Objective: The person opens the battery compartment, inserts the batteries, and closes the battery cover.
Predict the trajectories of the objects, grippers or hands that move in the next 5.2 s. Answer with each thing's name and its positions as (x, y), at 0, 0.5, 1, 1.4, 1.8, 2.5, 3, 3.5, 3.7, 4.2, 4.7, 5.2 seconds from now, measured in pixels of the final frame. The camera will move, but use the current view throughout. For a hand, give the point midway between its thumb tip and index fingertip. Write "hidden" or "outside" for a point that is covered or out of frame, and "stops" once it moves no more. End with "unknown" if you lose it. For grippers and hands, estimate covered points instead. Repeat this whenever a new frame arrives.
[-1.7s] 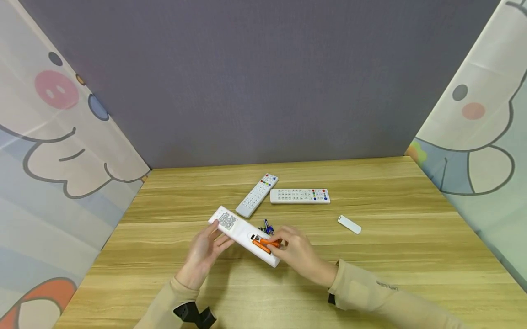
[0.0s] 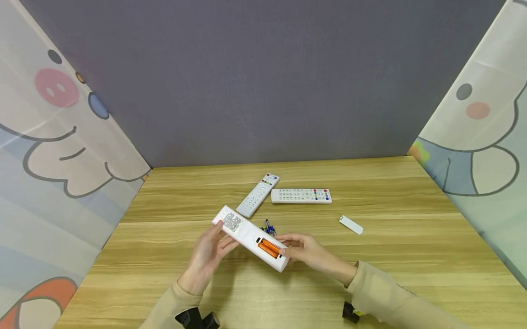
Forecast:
right hand: (277, 251) (277, 251) (277, 253) (278, 253) (280, 253) (301, 249) (324, 235) (339, 226) (343, 224) stops

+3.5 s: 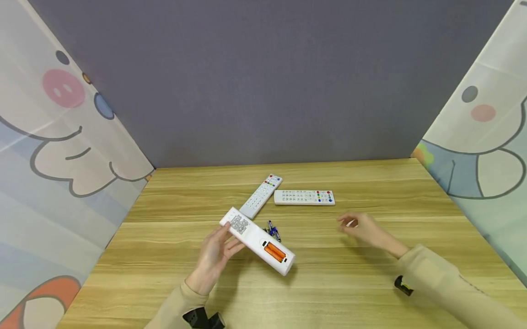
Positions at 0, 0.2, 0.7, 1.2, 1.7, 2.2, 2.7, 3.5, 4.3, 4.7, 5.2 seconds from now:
white battery cover: (355, 226) (355, 226) (354, 227) (353, 226) (352, 225) (349, 226) (342, 228) (327, 231) (311, 238) (302, 243) (298, 245)
right hand: (343, 228) (346, 226) (351, 225) (350, 226) (350, 227) (345, 226) (338, 225) (322, 226) (307, 236) (297, 244) (291, 246)

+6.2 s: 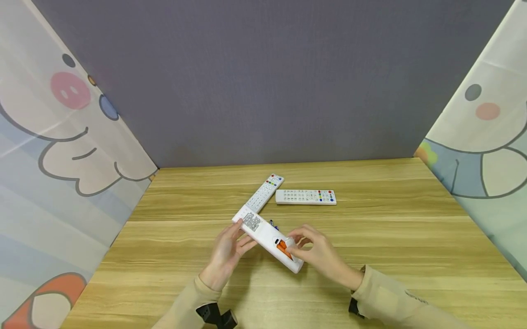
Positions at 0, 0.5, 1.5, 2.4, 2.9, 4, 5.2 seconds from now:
right hand: (286, 249) (282, 254) (281, 261) (282, 266) (283, 266) (282, 264) (281, 258)

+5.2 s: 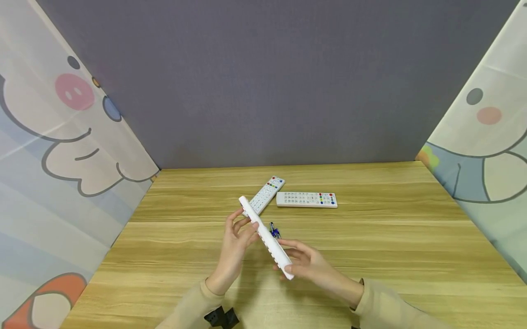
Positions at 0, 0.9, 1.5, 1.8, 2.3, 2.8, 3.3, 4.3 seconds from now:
white remote control with QR code: (267, 238) (255, 240) (235, 230) (223, 222) (209, 215) (198, 210) (193, 210) (191, 209)
left hand: (248, 221) (242, 221) (228, 210) (222, 204) (210, 198) (203, 195) (198, 196) (196, 197)
right hand: (281, 260) (291, 264) (314, 252) (324, 247) (330, 249) (336, 247) (341, 242) (343, 241)

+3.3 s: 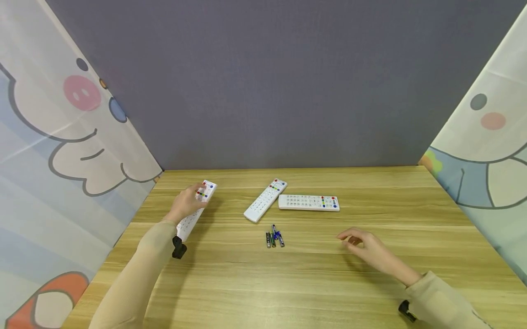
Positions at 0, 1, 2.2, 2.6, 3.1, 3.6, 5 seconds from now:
left hand: (200, 197) (198, 198) (203, 203) (204, 203) (211, 197) (234, 195) (272, 198)

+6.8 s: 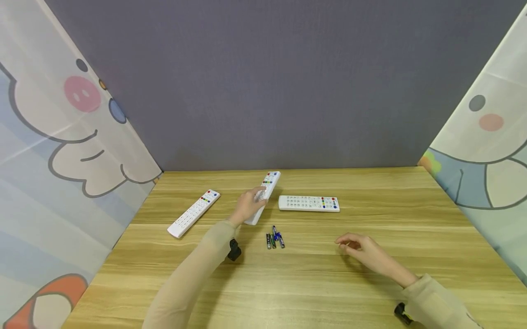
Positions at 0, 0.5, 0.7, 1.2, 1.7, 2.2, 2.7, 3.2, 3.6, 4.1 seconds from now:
white remote control: (263, 197) (263, 198) (263, 199) (264, 205) (266, 208) (270, 212) (275, 216) (277, 219) (277, 221) (278, 224)
left hand: (265, 196) (264, 195) (263, 196) (260, 202) (260, 207) (264, 212) (269, 216) (272, 218) stops
right hand: (341, 249) (340, 250) (339, 251) (332, 255) (321, 260) (308, 258) (298, 252) stops

